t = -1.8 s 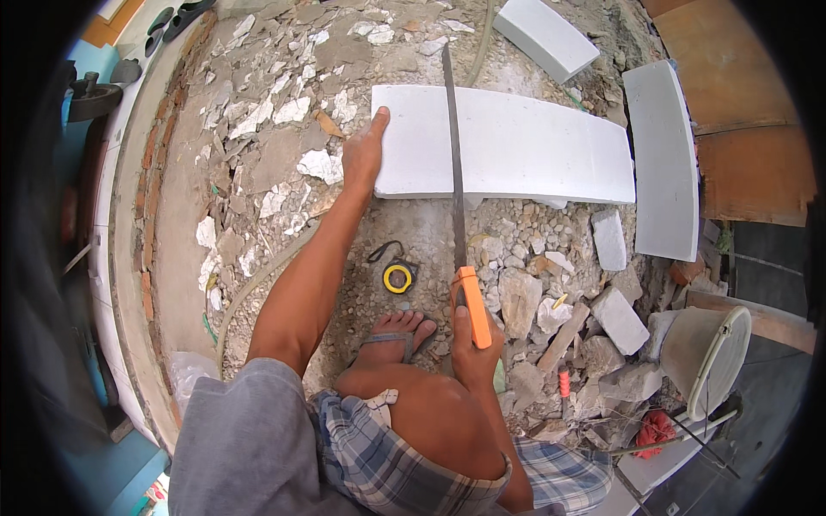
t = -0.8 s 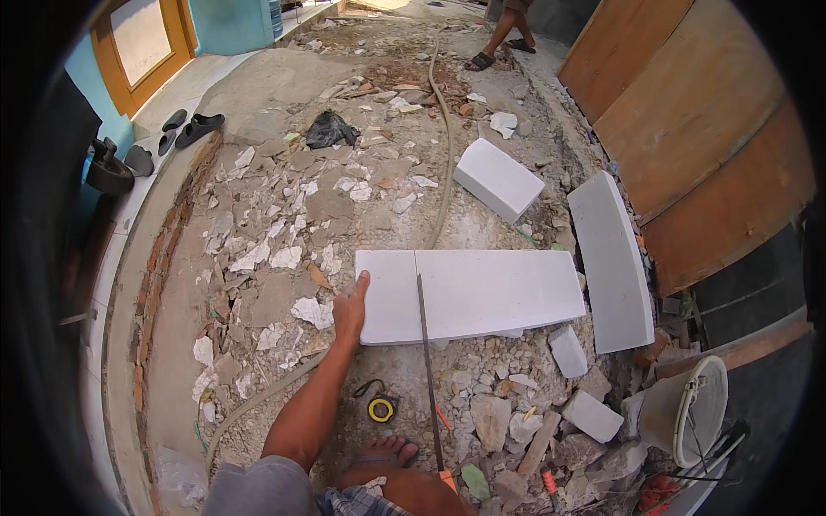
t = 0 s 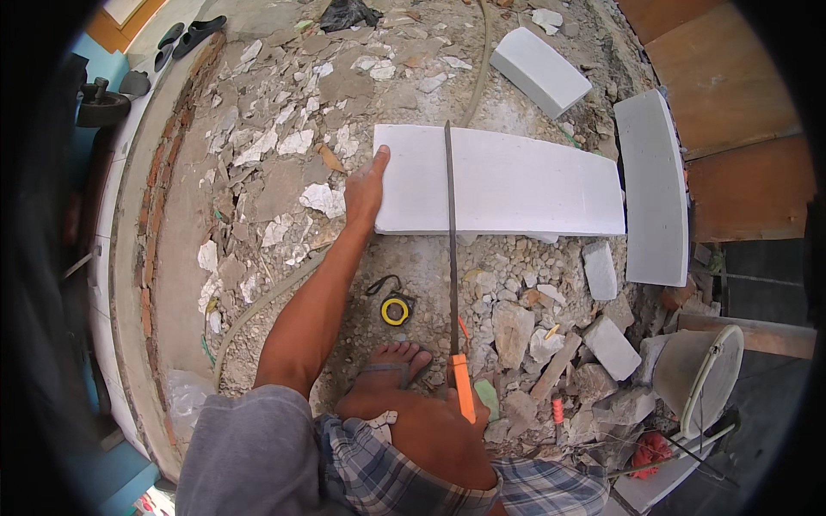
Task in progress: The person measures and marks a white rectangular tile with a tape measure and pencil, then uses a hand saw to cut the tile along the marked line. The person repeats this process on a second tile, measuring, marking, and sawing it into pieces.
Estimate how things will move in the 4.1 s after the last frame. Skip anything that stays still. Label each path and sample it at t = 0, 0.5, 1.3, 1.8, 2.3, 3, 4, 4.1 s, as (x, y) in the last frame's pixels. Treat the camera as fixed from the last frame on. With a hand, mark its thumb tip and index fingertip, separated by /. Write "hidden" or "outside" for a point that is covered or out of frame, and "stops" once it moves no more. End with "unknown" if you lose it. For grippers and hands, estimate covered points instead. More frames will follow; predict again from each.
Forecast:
hand saw with orange handle: (453, 277) (453, 302) (453, 293) (453, 262) (456, 259) (456, 267) (457, 228) (457, 238)
right hand: (453, 373)/(454, 384) (450, 381)/(451, 388) (449, 377)/(449, 387) (452, 382)/(450, 391) (455, 375)/(455, 383) (456, 378)/(457, 388) (464, 339)/(463, 354) (463, 344)/(462, 358)

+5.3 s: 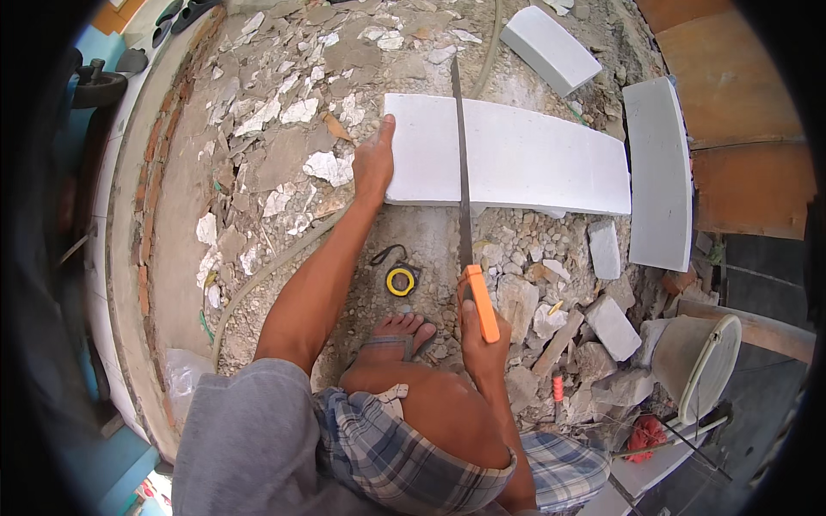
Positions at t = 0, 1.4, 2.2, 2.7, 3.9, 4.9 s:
hand saw with orange handle: (465, 213) (447, 252) (454, 260) (461, 249) (541, 251) (572, 324)
left hand: (390, 119)/(388, 138) (377, 110)/(382, 127) (377, 117)/(376, 140) (385, 116)/(384, 144) (382, 116)/(376, 146) (423, 51)/(420, 83)
right hand: (467, 321)/(464, 335) (442, 351)/(445, 357) (451, 361)/(453, 359) (458, 347)/(457, 356) (500, 379)/(501, 379) (500, 351)/(525, 350)

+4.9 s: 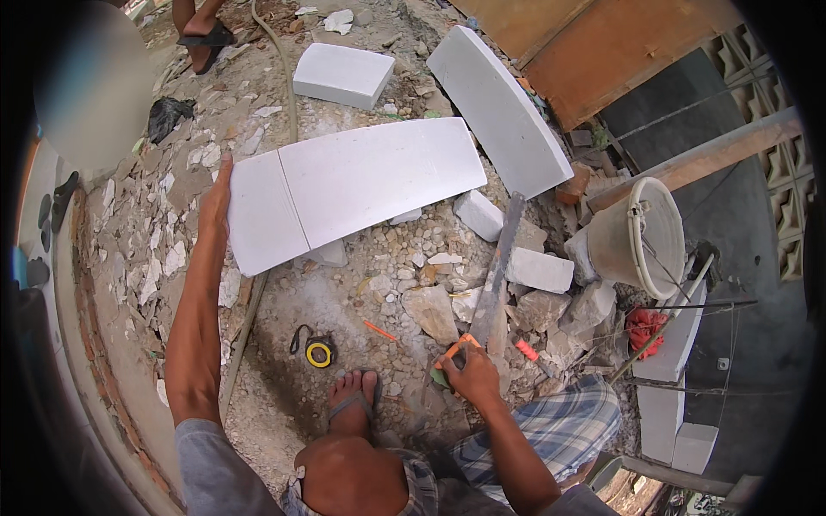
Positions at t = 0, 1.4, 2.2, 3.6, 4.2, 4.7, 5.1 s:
large white rectangular block: (357, 184) (388, 251) (328, 213) stops
hand saw with orange handle: (492, 294) (483, 316) stops
yellow and black tape measure: (320, 352) (320, 352) (320, 352) (181, 347) (171, 399) (159, 302) (165, 291)
orange pencil: (381, 332) (381, 332) (377, 329) (489, 147) (523, 194) (513, 186) (442, 187)
left hand: (227, 158)/(244, 182) (274, 298)/(275, 287) (215, 302)/(215, 300) (191, 340)/(190, 346) (189, 394)/(181, 395) (179, 281)/(170, 293) (183, 275)/(170, 281)
right hand: (442, 358)/(467, 342) (481, 194)/(505, 190) (386, 340)/(397, 332) (473, 141)/(475, 162) (528, 171)/(507, 190) (492, 179)/(487, 178) (430, 186)/(429, 190)

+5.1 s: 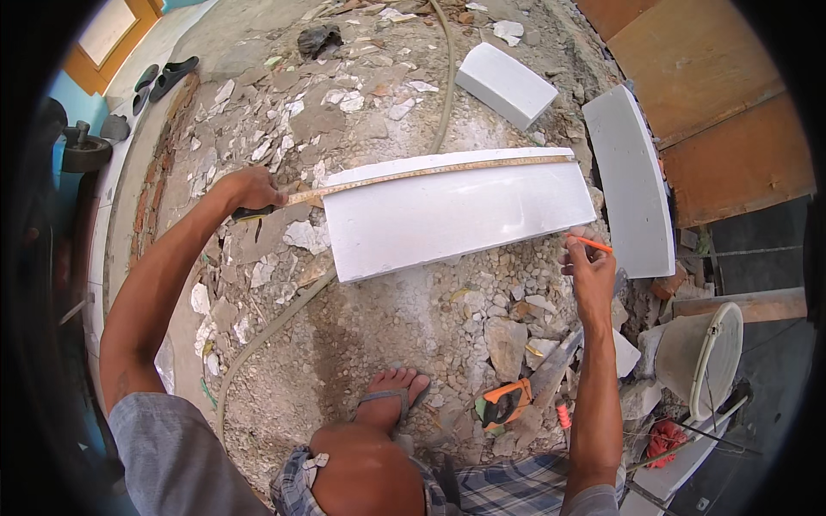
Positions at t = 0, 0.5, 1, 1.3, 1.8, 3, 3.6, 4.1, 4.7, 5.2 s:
yellow and black tape measure: (256, 208) (256, 213) (253, 216) (253, 216) (252, 216) (255, 289) (261, 292) (261, 293) (262, 292) (316, 357)
orange pencil: (592, 243) (439, 138) (411, 142) (412, 141) (411, 145) (488, 242) (439, 231) (438, 230) (437, 230) (566, 303)
left hand: (283, 202)/(265, 200) (285, 202)/(267, 205) (285, 201)/(265, 210) (284, 202)/(265, 210) (285, 201)/(265, 211) (286, 274)/(270, 280) (293, 281)/(278, 288) (294, 280)/(277, 287) (294, 279)/(277, 287) (340, 334)/(336, 333)
right hand: (572, 234)/(566, 235) (427, 154)/(435, 162) (399, 159)/(406, 167) (399, 157)/(407, 165) (400, 163)/(407, 169) (449, 246)/(447, 247) (422, 244)/(424, 246) (421, 243)/(423, 245) (416, 239)/(419, 243) (530, 291)/(506, 302)

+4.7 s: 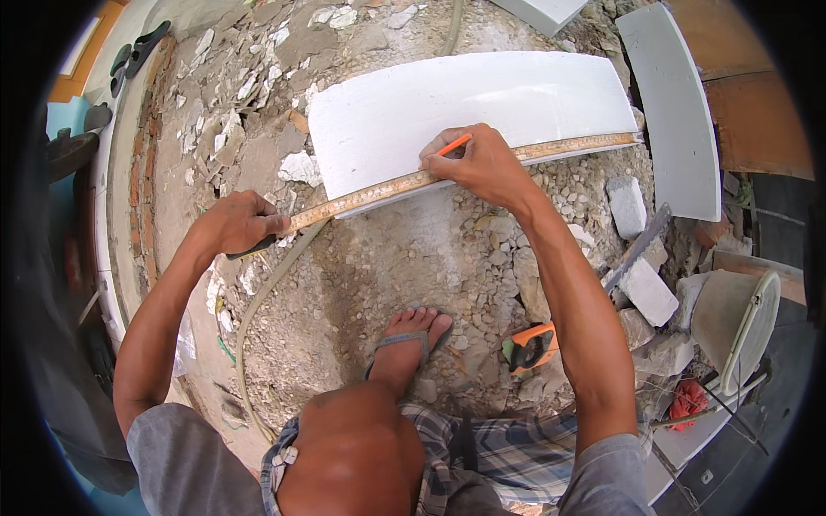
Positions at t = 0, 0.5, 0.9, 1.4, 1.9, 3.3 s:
hand saw with orange handle: (612, 279) (612, 279) (612, 279) (612, 279) (612, 279) (594, 284)
yellow and black tape measure: (253, 243) (322, 307) (464, 283) (480, 260) (610, 351) (610, 383)
orange pencil: (452, 146) (606, 241) (660, 301) (533, 262) (617, 330) (630, 377)
left hand: (287, 222)/(271, 233) (346, 278)/(343, 276) (479, 268)/(471, 196) (500, 214)/(488, 204) (490, 310)/(482, 269) (314, 280)/(294, 245)
right hand: (427, 158)/(432, 164) (578, 231)/(545, 241) (657, 265)/(630, 289) (508, 251)/(501, 248) (596, 374)/(610, 349) (511, 355)/(527, 341)

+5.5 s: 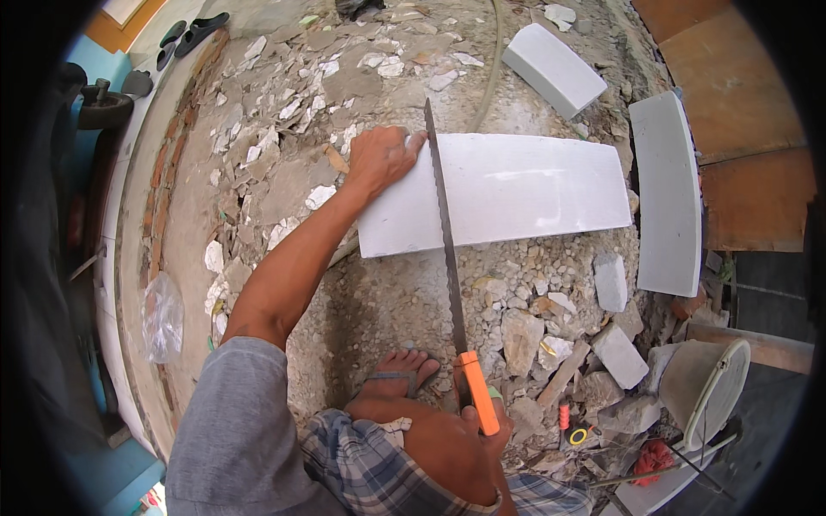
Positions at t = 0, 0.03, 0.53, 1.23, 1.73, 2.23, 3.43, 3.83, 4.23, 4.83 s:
hand saw with orange handle: (452, 273) (451, 271) (453, 269) (454, 298) (449, 296) (447, 262) (440, 289) (444, 287) (450, 307) (446, 255)
left hand: (424, 136)/(396, 151) (424, 136)/(396, 151) (375, 160)/(349, 170) (387, 181)/(378, 199) (388, 181)/(381, 202) (388, 183)/(377, 200) (381, 176)/(375, 192) (385, 179)/(377, 197) stops
right hand: (461, 396)/(472, 398) (461, 390)/(472, 393) (467, 384)/(475, 396) (460, 401)/(470, 416) (455, 390)/(462, 399) (452, 394)/(458, 405) (440, 401)/(446, 407) (446, 400)/(451, 402) (453, 404)/(460, 413) (451, 388)/(456, 394)

